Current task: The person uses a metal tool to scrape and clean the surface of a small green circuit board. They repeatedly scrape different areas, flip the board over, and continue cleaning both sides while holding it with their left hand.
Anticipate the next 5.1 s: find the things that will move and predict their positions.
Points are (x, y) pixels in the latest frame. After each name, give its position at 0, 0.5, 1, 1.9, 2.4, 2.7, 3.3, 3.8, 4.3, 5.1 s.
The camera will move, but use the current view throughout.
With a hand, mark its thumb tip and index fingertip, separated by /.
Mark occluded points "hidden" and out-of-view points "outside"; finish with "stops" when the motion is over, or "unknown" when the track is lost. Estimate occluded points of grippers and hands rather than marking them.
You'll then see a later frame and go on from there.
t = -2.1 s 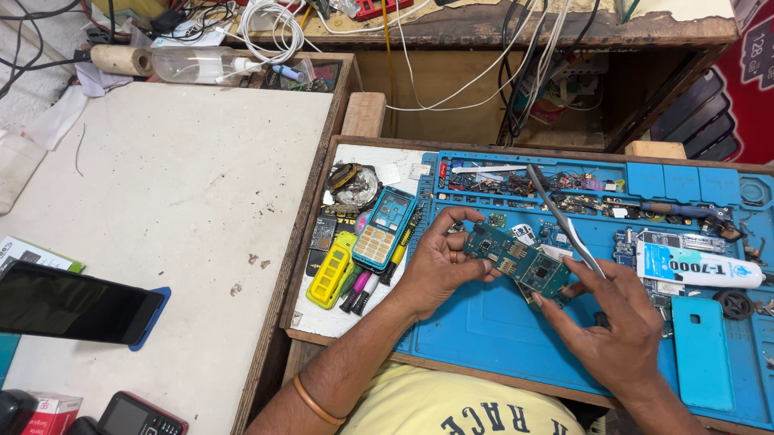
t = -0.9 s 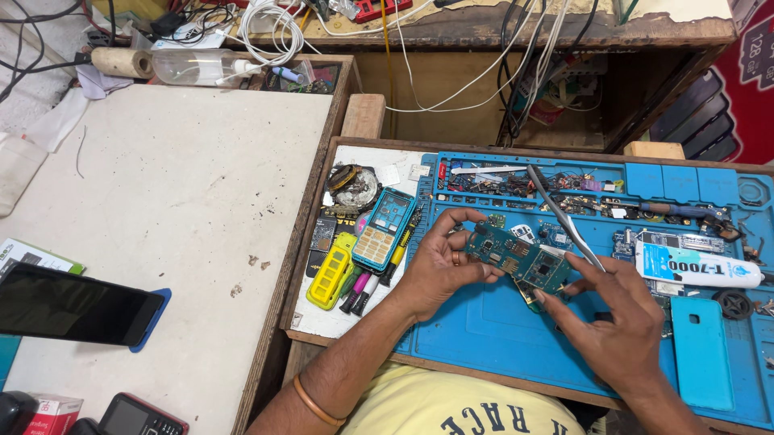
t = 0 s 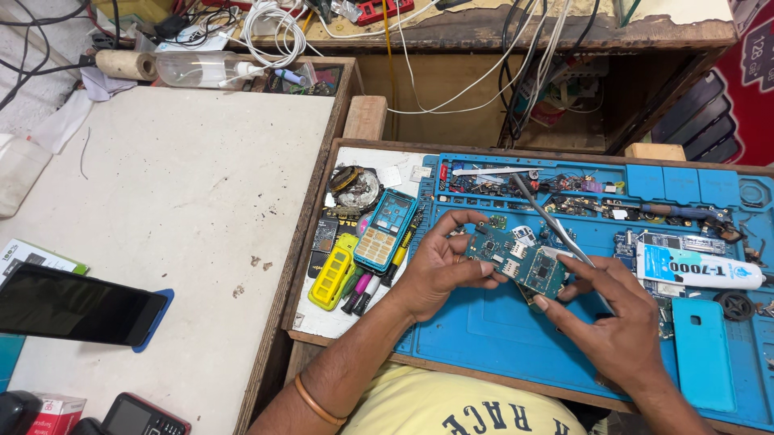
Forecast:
grey and white toothbrush: (558, 230) (563, 224) (561, 227) (558, 231) (551, 239) (552, 240) (556, 235) (555, 233) (553, 245) (554, 237)
left hand: (488, 267)/(485, 220) (488, 271)/(481, 222) (490, 267)/(483, 224) (488, 263)/(481, 222) (485, 261)/(486, 243) stops
right hand: (543, 307)/(562, 257) (543, 306)/(566, 258) (543, 308)/(565, 260) (538, 306)/(562, 261) (536, 305)/(560, 270) (535, 307)/(559, 270) (540, 306)/(564, 264) (539, 306)/(564, 265) (538, 308)/(561, 272) (538, 305)/(563, 266)

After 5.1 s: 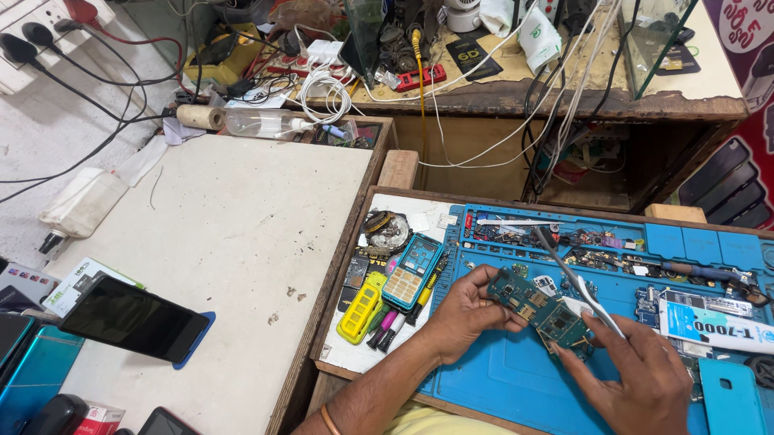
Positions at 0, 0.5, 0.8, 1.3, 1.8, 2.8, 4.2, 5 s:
small green circuit board: (537, 307) (545, 301) (542, 300) (541, 295) (536, 290) (586, 316) (560, 329) (560, 328)
grey and white toothbrush: (579, 285) (589, 281) (587, 279) (625, 278) (617, 316) (585, 344) (541, 360) (537, 357)
left hand: (510, 310)/(515, 285) (512, 309)/(513, 272) (517, 310)/(509, 251) (523, 321)/(504, 275) (525, 321)/(503, 275) (572, 352)/(560, 300) (535, 364)/(528, 313) (536, 361)/(529, 314)
right hand: (563, 353)/(589, 314) (569, 353)/(592, 308) (568, 349)/(590, 306) (618, 323)/(619, 297) (600, 336)/(604, 331) (582, 354)/(592, 325) (556, 366)/(559, 337) (558, 368)/(555, 337)

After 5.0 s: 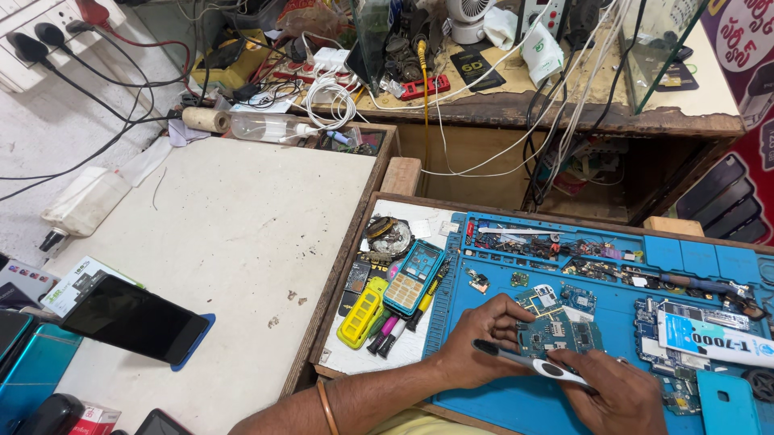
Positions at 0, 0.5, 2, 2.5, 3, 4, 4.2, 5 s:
small green circuit board: (559, 336) (560, 338) (558, 330) (560, 332) (555, 319) (557, 324) (558, 326) (559, 338)
grey and white toothbrush: (536, 365) (540, 363) (547, 354) (548, 360) (648, 309) (636, 312) stops
left hand: (535, 368)/(529, 322) (539, 373)/(530, 325) (536, 363)/(530, 311) (537, 365)/(529, 314) (520, 331)/(524, 280) (520, 334)/(528, 284) (521, 335)/(529, 286) (518, 361)/(529, 301)
right hand: (557, 376)/(554, 345) (556, 376)/(556, 351) (556, 370)/(556, 343) (556, 373)/(558, 346) (629, 331)/(609, 331) (620, 340)/(601, 332) stops

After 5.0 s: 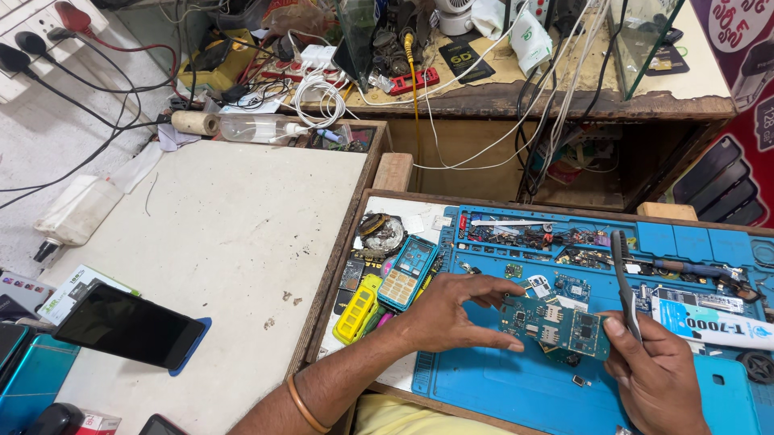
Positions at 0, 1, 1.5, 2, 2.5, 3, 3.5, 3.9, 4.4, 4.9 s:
small green circuit board: (554, 326) (550, 322) (551, 325) (550, 326) (547, 325) (544, 321) (551, 314) stops
grey and white toothbrush: (626, 296) (619, 297) (619, 296) (615, 296) (613, 295) (604, 305) stops
left hand: (512, 351)/(521, 291) (511, 345)/(519, 288) (509, 349)/(521, 291) (511, 356)/(520, 293) (513, 357)/(519, 298) (508, 350)/(516, 291) (514, 336)/(513, 285) (514, 328)/(515, 312) (519, 327)/(516, 314) (514, 329)/(514, 319)
right hand: (617, 324)/(598, 318) (604, 326)/(587, 312) (605, 326)/(589, 315) (602, 327)/(585, 314) (599, 330)/(584, 309) (575, 358)/(586, 306) (578, 355)/(597, 307) (574, 353)/(596, 304) stops

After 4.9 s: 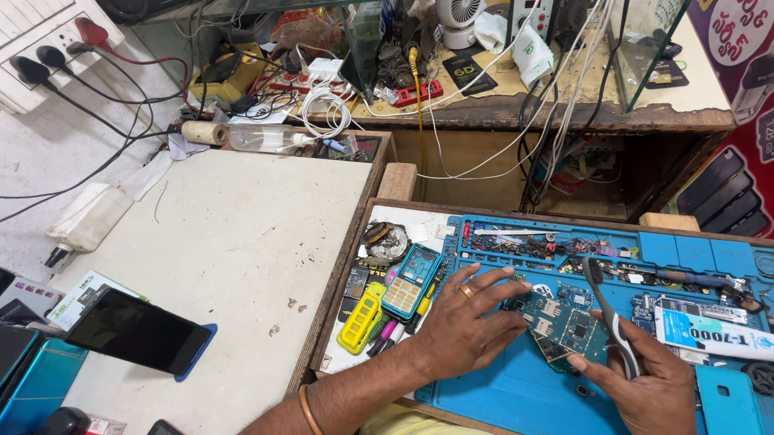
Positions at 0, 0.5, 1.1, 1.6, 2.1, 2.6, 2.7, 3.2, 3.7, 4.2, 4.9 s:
small green circuit board: (555, 321) (559, 319) (557, 320) (555, 320) (563, 320) (562, 325) (563, 324) (544, 312) (549, 334) (552, 339) (550, 342)
grey and white toothbrush: (611, 318) (617, 316) (614, 316) (612, 317) (624, 313) (627, 313) (623, 309) (659, 314) (597, 367) (580, 370) (567, 367)
left hand: (518, 338)/(517, 328) (521, 336)/(520, 325) (521, 337)/(522, 325) (522, 335)/(524, 324) (524, 338)/(516, 322) (531, 351)/(530, 293) (533, 353)/(531, 297) (534, 353)/(524, 285) (541, 374)/(537, 310) (542, 377)/(530, 321) (541, 382)/(528, 330)
right hand: (576, 364)/(597, 316) (580, 362)/(601, 314) (578, 363)/(601, 316) (578, 362)/(602, 315) (587, 360)/(606, 312) (596, 357)/(601, 311) (596, 354)/(597, 305) (623, 342)/(627, 338) (559, 377)/(584, 349) (555, 376)/(573, 354) (551, 382)/(560, 362)

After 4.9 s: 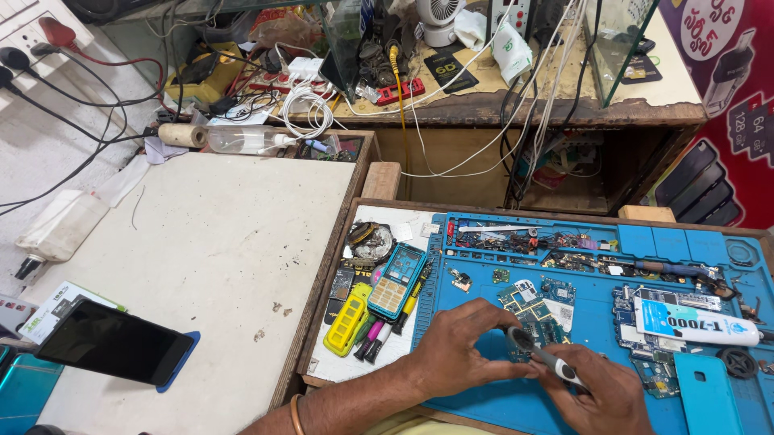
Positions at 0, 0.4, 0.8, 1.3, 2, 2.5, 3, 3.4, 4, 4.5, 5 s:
small green circuit board: (536, 337) (536, 337) (536, 337) (537, 338) (527, 306) (527, 308) (520, 313) (519, 311) (535, 335) (520, 294) (499, 269)
grey and white toothbrush: (553, 361) (552, 366) (551, 365) (551, 369) (620, 315) (609, 316) (588, 319) (585, 318) (620, 303) (611, 302) (547, 314)
left hand: (528, 377)/(514, 326) (528, 377)/(516, 327) (527, 380)/(516, 329) (527, 376)/(516, 329) (491, 319)/(490, 283) (491, 304)/(495, 258) (484, 291)/(488, 256) (482, 288)/(491, 262) (506, 344)/(512, 318) (489, 294)/(510, 297) (477, 279)/(494, 274)
right hand: (538, 376)/(546, 356) (541, 376)/(546, 357) (542, 376)/(545, 360) (541, 376)/(546, 361) (574, 344)/(583, 306) (570, 341)/(568, 313) (555, 359)/(553, 328) (554, 358)/(552, 330) (592, 331)/(581, 316) (612, 327)/(589, 308) (557, 341)/(558, 312)

